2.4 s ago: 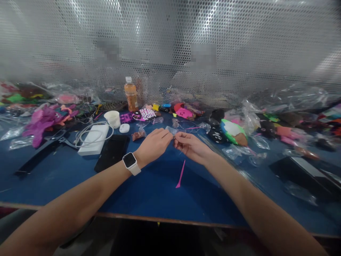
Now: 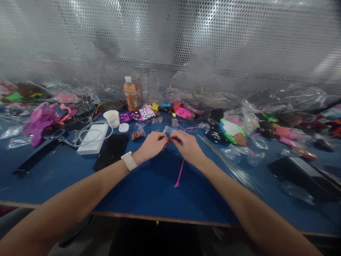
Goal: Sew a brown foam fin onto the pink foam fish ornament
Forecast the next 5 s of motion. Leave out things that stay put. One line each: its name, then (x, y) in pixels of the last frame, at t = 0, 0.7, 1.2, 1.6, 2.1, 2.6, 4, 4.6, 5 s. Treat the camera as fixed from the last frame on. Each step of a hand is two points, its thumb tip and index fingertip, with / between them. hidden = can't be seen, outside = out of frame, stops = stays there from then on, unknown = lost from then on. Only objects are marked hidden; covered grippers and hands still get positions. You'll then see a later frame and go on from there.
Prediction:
left hand: (166, 140)/(167, 147) (174, 133)/(166, 144) (173, 135)/(168, 145) (170, 134)/(167, 144) (175, 138)/(171, 147) (176, 140)/(172, 148) (172, 134)/(171, 143) stops
right hand: (172, 140)/(169, 142) (172, 138)/(173, 136) (171, 137)/(174, 134) (171, 143)/(171, 137) (174, 141)/(173, 137) (172, 145)/(173, 132) (176, 135)/(173, 134) (175, 137)/(174, 141) (173, 143)/(174, 142)

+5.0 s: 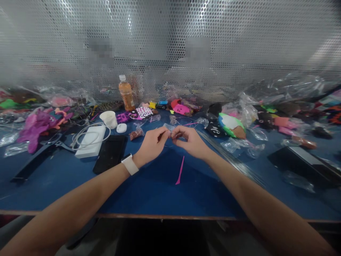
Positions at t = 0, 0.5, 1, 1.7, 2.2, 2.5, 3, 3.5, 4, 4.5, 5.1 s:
thin pale thread with needle: (171, 139) (171, 142) (169, 140) (170, 139) (169, 138) (170, 139) (170, 142) (168, 140) (164, 147) (164, 149) (164, 150)
left hand: (169, 132)/(169, 140) (170, 134)/(171, 141) (168, 131)/(168, 139) (169, 134)/(170, 139) (167, 133)/(169, 137) (167, 133)/(169, 138) (169, 135)/(172, 139) (165, 134)/(165, 132) (124, 145)/(119, 127) unknown
right hand: (172, 141)/(172, 139) (171, 139)/(174, 138) (170, 134)/(172, 133) (172, 133)/(170, 136) (169, 143)/(170, 133) (170, 137)/(172, 137) (170, 135)/(175, 140) (171, 132)/(175, 138) (166, 139)/(170, 145) (165, 141)/(169, 146) (165, 142)/(169, 147)

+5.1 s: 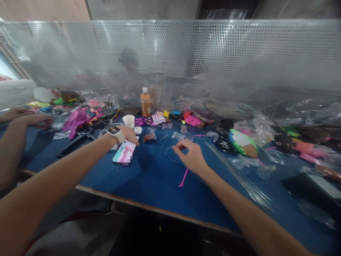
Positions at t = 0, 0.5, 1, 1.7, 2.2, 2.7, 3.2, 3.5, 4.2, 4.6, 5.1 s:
thin pale thread with needle: (172, 154) (172, 154) (173, 151) (176, 146) (176, 148) (177, 148) (176, 149) (177, 150) (179, 150) (177, 148) (175, 149)
left hand: (139, 147)/(130, 143) (138, 147)/(130, 144) (149, 139)/(143, 139) (176, 140)/(176, 146) (176, 142)/(176, 145) (175, 142)/(175, 146) (174, 142)/(175, 147) (176, 144)/(176, 150) (176, 144)/(175, 148) (174, 141)/(173, 150) (174, 143)/(173, 147)
right hand: (174, 147)/(177, 152) (174, 147)/(177, 152) (176, 144)/(178, 149) (180, 141)/(179, 139) (180, 142)/(175, 138) (178, 142)/(176, 143) (181, 147)/(176, 142) (176, 150)/(178, 147) (178, 139)/(181, 149) (180, 141)/(176, 139) (178, 142)/(174, 142)

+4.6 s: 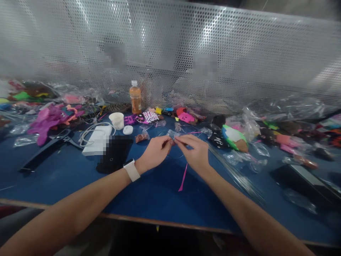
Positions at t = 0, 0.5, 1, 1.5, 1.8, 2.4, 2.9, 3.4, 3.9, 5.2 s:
right hand: (177, 141)/(173, 140) (175, 142)/(170, 142) (174, 146)/(172, 145) (177, 151)/(173, 146) (174, 151)/(173, 143) (173, 147)/(178, 150) (175, 138)/(179, 149) (177, 142)/(173, 139) (177, 141)/(175, 144) (178, 139)/(177, 146)

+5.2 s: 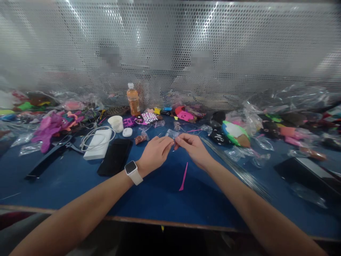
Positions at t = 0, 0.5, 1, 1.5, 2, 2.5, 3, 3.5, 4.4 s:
right hand: (175, 138)/(175, 145) (174, 142)/(174, 140) (176, 141)/(172, 138) (173, 145)/(172, 148) (174, 147)/(173, 144) (174, 141)/(173, 146) (174, 141)/(172, 141) (173, 145)/(173, 146) (175, 141)/(176, 146)

